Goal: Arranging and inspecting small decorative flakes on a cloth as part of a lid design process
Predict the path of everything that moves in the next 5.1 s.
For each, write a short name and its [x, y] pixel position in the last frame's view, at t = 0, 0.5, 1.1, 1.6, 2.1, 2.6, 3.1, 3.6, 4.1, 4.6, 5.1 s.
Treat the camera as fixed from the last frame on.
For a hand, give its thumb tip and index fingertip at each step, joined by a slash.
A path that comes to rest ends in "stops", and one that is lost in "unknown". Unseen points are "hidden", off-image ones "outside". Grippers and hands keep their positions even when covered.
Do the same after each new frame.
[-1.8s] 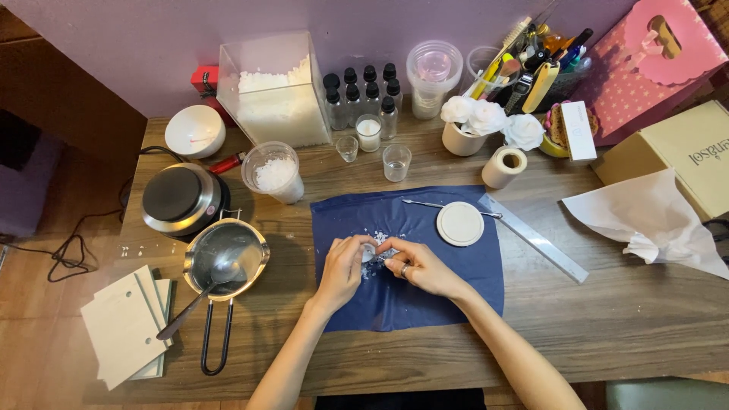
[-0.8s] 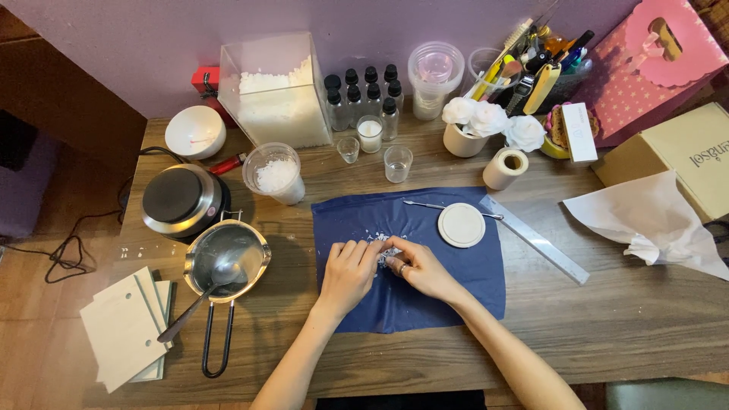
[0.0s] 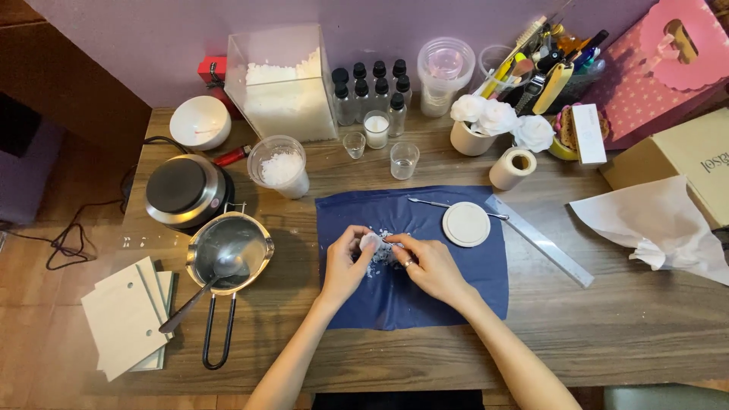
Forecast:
thin metal sculpting tool: [394, 244] [395, 255] [396, 258] [394, 257] [407, 247] [415, 262] [406, 255] [398, 254] [402, 250] [405, 247] [409, 244]
small white wax disc: [369, 243] [378, 249] [384, 261] [384, 262] [380, 242] [354, 231] [382, 245] [379, 244] [368, 235] [370, 238] [373, 240]
left hand: [373, 243]/[373, 235] [380, 247]/[388, 238] [384, 248]/[388, 259] [376, 244]/[380, 264] [371, 238]/[382, 237] [349, 231]/[357, 227] [382, 254]/[387, 240] [375, 244]/[379, 243] [368, 237]/[375, 231] [373, 239]/[379, 244] [376, 239]/[383, 239]
right hand: [395, 248]/[386, 243] [387, 259]/[389, 253] [392, 261]/[396, 266] [388, 257]/[395, 265] [400, 245]/[398, 243] [398, 258]/[404, 256] [396, 246]/[396, 242] [392, 255]/[393, 244] [394, 259]/[397, 248] [398, 249]/[400, 247] [400, 252]/[399, 242]

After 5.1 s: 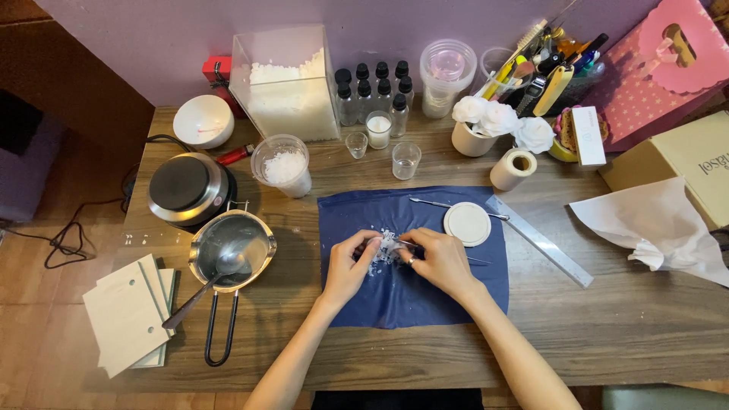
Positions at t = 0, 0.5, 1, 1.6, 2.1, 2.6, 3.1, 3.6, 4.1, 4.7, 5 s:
thin metal sculpting tool: [410, 244] [414, 240] [431, 230] [400, 256] [398, 248] stops
small white wax disc: [375, 239] [374, 238] [373, 238] [381, 246] [380, 245] [382, 253] [382, 260] [381, 258] [382, 265] [382, 253] [383, 258]
left hand: [378, 238]/[384, 238] [371, 239]/[381, 240] [372, 241]/[381, 242] [374, 241]/[382, 241] [372, 240]/[382, 240] [381, 248]/[384, 246] [385, 247]/[389, 247] [381, 246]/[389, 242] [386, 251]/[391, 249] stops
right hand: [402, 251]/[400, 241] [406, 246]/[404, 238] [427, 232]/[433, 228] [396, 249]/[383, 238] [398, 251]/[382, 231] [393, 255]/[377, 237] [396, 253]/[379, 238] [396, 254]/[380, 234] [395, 258]/[378, 242] [401, 253]/[387, 232] [398, 255]/[381, 238]

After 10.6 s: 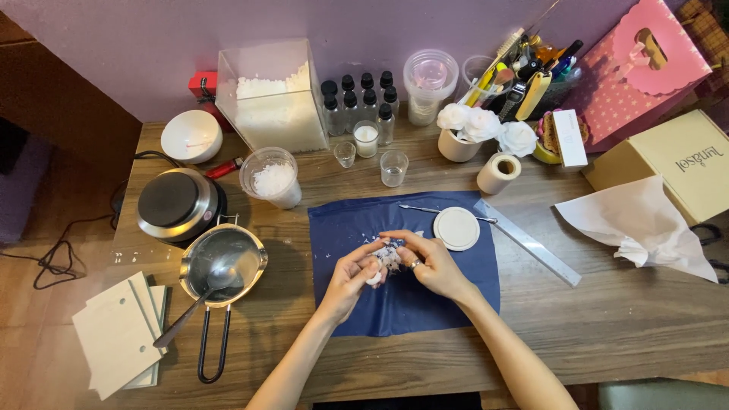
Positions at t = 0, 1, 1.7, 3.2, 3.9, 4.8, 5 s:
thin metal sculpting tool: [396, 247] [391, 250] [384, 255] stops
small white wax disc: [374, 274] [363, 256] [363, 259] [364, 261] [367, 260] [366, 266] [366, 269]
left hand: [378, 264]/[385, 245] [362, 245]/[371, 243] [371, 255]/[378, 252] [376, 259]/[378, 259] [375, 257]/[379, 267] [364, 251]/[368, 256] [364, 253]/[367, 257]
right hand: [399, 250]/[382, 236] [394, 253]/[377, 240] [384, 261]/[369, 247] [388, 262]/[372, 253] stops

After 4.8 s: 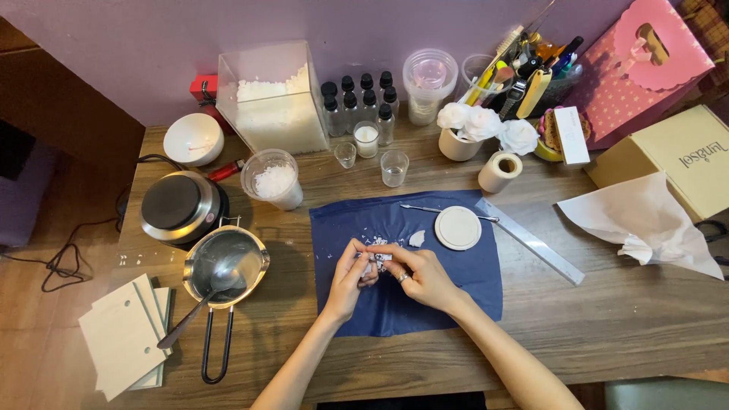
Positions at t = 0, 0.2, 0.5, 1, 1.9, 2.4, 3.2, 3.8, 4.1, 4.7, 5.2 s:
right hand: [386, 263]/[370, 251] [385, 264]/[370, 255] [384, 263]/[375, 265] [392, 258]/[382, 257] [387, 261]/[370, 249] [387, 260]/[369, 254] [390, 258]/[372, 249] [391, 260]/[376, 258] [398, 249]/[384, 244] [387, 258]/[371, 250] [383, 260]/[364, 248]

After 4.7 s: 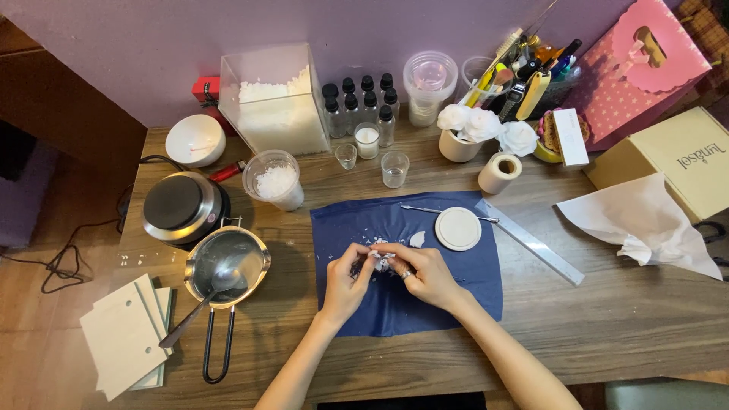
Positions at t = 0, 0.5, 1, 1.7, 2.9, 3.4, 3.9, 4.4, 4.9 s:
left hand: [375, 256]/[374, 259] [369, 253]/[369, 259] [367, 257]/[369, 265] [377, 260]/[373, 267] [371, 260]/[373, 257] [370, 258]/[379, 257] [359, 255]/[368, 254] [372, 256]/[370, 252] [378, 260]/[378, 257]

